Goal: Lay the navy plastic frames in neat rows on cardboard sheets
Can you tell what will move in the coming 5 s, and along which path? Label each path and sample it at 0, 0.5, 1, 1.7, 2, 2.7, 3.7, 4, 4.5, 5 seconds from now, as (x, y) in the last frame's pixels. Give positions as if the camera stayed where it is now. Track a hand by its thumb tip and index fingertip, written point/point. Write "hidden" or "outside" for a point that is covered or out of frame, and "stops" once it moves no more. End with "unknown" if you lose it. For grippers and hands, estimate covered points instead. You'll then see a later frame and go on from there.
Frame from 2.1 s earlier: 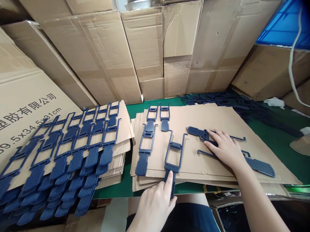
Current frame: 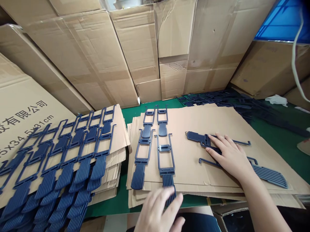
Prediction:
long navy plastic frame: (165, 167) (163, 163) (162, 160) stops
short navy plastic frame: (212, 140) (212, 140) (212, 140) (212, 140) (209, 135) (197, 126) (179, 122) (174, 120) stops
long navy plastic frame: (249, 168) (249, 168) (249, 168) (249, 168) (249, 168) (249, 168) (249, 168) (249, 168) (219, 167) (219, 219)
right hand: (209, 146)/(209, 137) (209, 146)/(209, 137) (209, 146)/(209, 137) (200, 144)/(207, 134) (202, 129)/(202, 132) (185, 132)/(190, 124) unknown

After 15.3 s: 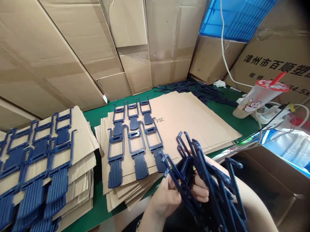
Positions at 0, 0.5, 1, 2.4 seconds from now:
bunch of navy plastic frames: (206, 187) (198, 188) (194, 200) (188, 203)
left hand: (183, 201)/(201, 188) (184, 198)/(190, 188) outside/(213, 220) outside/(185, 219)
right hand: (195, 170)/(182, 173) (182, 180)/(189, 188) (187, 201)/(186, 195) (179, 188)/(173, 191)

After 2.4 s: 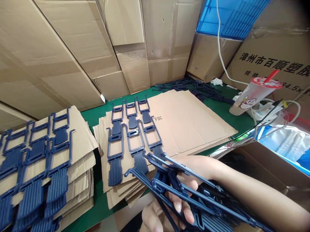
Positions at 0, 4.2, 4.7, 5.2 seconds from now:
bunch of navy plastic frames: (186, 197) hidden hidden (132, 195)
right hand: (178, 183)/(172, 186) (153, 106)/(155, 100) (153, 106)/(154, 100) (179, 205)/(155, 161)

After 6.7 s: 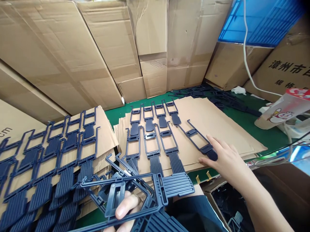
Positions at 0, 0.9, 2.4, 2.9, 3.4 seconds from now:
long navy plastic frame: (202, 144) (201, 150) (187, 153) (188, 150) (188, 147)
left hand: outside/(115, 218) (95, 222)/(121, 208) unknown
right hand: (201, 155)/(207, 136) (213, 167)/(211, 158) (191, 177)/(197, 155) (193, 173)/(197, 151) (194, 169)/(196, 152)

